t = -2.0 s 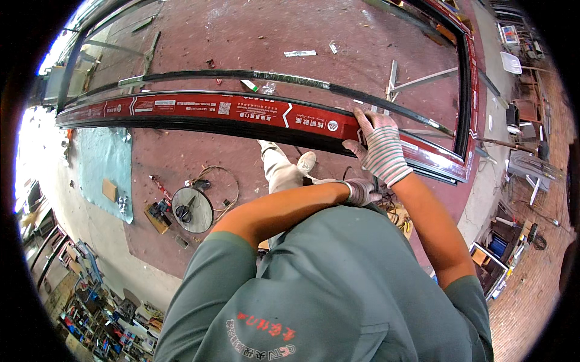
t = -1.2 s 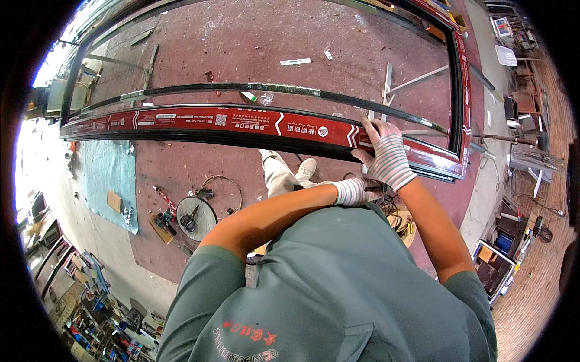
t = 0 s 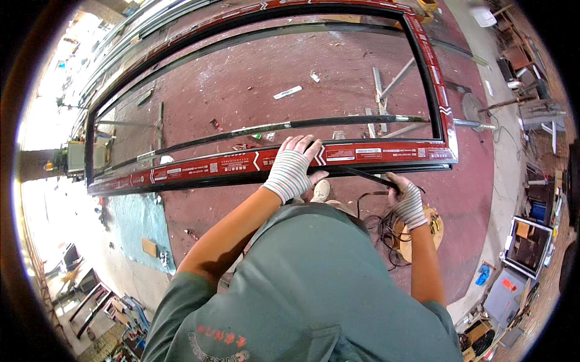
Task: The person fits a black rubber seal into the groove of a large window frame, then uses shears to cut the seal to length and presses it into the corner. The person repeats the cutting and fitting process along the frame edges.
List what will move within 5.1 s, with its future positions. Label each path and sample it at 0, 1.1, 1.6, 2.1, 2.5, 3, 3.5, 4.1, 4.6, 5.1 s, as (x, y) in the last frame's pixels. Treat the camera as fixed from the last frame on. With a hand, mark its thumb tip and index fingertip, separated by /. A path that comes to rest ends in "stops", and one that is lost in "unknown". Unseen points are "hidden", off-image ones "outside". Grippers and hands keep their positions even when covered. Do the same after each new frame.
black rubber seal strip: (364, 175) (393, 168) (389, 169) (387, 168) (385, 169) (384, 169) (382, 169) (380, 169) (381, 168) (396, 165)
left hand: (323, 174)/(318, 141) (362, 165)/(362, 137) (352, 166)/(349, 136) (344, 166)/(336, 135) (338, 167)/(331, 136) (345, 166)/(335, 136) (333, 168)/(328, 136) (321, 168)/(312, 139) (345, 166)/(339, 137) (373, 165)/(370, 135)
right hand: (394, 188)/(389, 174) (404, 176)/(406, 163) (401, 168)/(402, 160) (401, 167)/(402, 160) (401, 167)/(402, 159) (401, 166)/(402, 159) (401, 166)/(402, 159) (401, 166)/(401, 158) (402, 165)/(402, 158) (409, 169)/(409, 160)

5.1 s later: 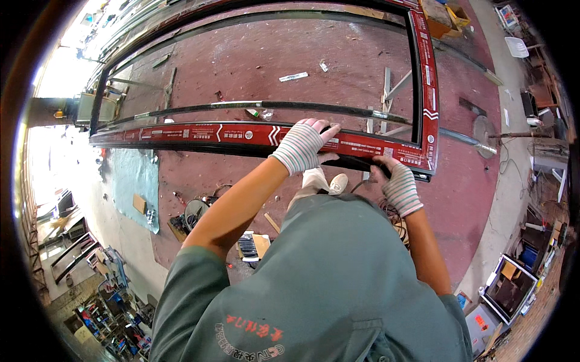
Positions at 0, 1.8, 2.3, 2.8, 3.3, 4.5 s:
black rubber seal strip: (360, 162) (376, 166) (373, 167) (374, 167) (372, 166) (421, 183)
left hand: (334, 157)/(336, 124) (337, 155)/(335, 124) (322, 153)/(317, 121) (334, 156)/(333, 124) (326, 154)/(326, 125) (306, 151)/(301, 122)
right hand: (374, 169)/(377, 160) (397, 168)/(402, 168) (396, 168)/(401, 168) (397, 167)/(402, 167) (397, 167)/(402, 168) (437, 176)/(441, 172)

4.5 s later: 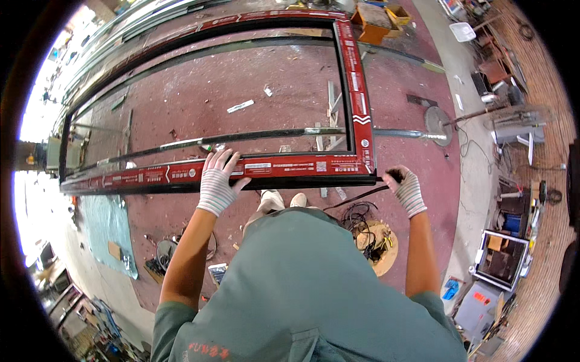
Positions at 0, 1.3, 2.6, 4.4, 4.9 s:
black rubber seal strip: (362, 188) (335, 180) stops
large black-handled shears: hidden hidden (172, 240) (222, 286) (285, 281)
left hand: (246, 179)/(237, 153) (297, 173)/(313, 149) (240, 175)/(258, 161) (260, 235)/(273, 230) (390, 169)/(392, 162)
right hand: (383, 177)/(386, 173) (275, 304)/(277, 302) (162, 258)/(163, 258) (222, 290)/(218, 287) (285, 282)/(286, 290)

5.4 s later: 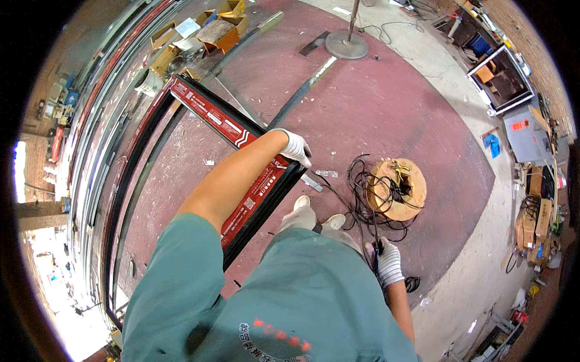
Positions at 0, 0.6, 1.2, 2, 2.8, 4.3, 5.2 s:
black rubber seal strip: (299, 175) (306, 168) (305, 171) (305, 169) (278, 196) stops
long black rubber seal strip: (333, 192) (335, 184) (345, 182) (347, 182) (376, 220) (250, 190) (446, 179)
large black-handled shears: (376, 253) (341, 205) (337, 205) (335, 200) (384, 184) (403, 233) hidden
left hand: (311, 167)/(308, 155) (321, 160)/(330, 148) (322, 161)/(335, 150) (323, 160)/(335, 149) (356, 198)/(365, 193) (108, 234)/(98, 215) (142, 193)/(165, 137)
right hand: (367, 245)/(377, 246) (332, 211)/(341, 211) (324, 207)/(335, 208) (324, 203)/(337, 205) (369, 185)/(358, 183) (383, 249)/(393, 246) unknown

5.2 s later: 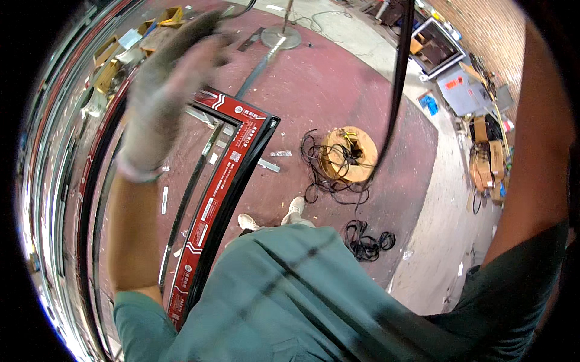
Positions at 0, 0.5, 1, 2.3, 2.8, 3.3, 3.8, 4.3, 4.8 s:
long black rubber seal strip: (399, 81) (342, 141) (303, 135) (427, 117) (388, 115) (333, 45) (282, 49) (274, 59) (274, 59)
large black-handled shears: hidden hidden (339, 221) hidden hidden (504, 75) (372, 56) (327, 108) (329, 123)
left hand: (207, 45)/(219, 27) (396, 45)/(390, 63) outside unknown

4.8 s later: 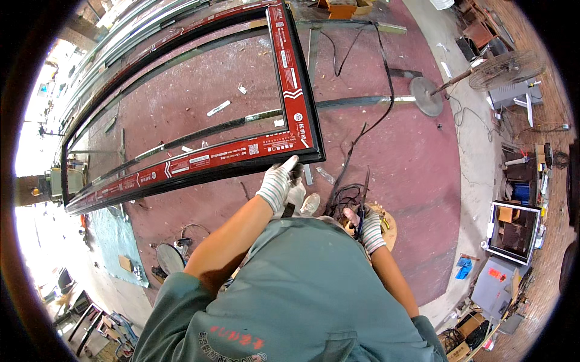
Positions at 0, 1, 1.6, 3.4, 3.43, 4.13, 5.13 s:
large black-handled shears: (362, 206) (350, 201) (350, 204) (348, 209) (348, 209) (343, 209) (341, 211)
left hand: (293, 157)/(292, 158) (310, 169)/(305, 162) (311, 170)/(306, 164) (311, 172)/(306, 166) stops
right hand: (344, 210)/(352, 214) (340, 211)/(347, 210) (339, 213)/(354, 217) (347, 216)/(340, 218) (346, 215)/(340, 218) (339, 214)/(345, 223) (338, 217)/(346, 229)

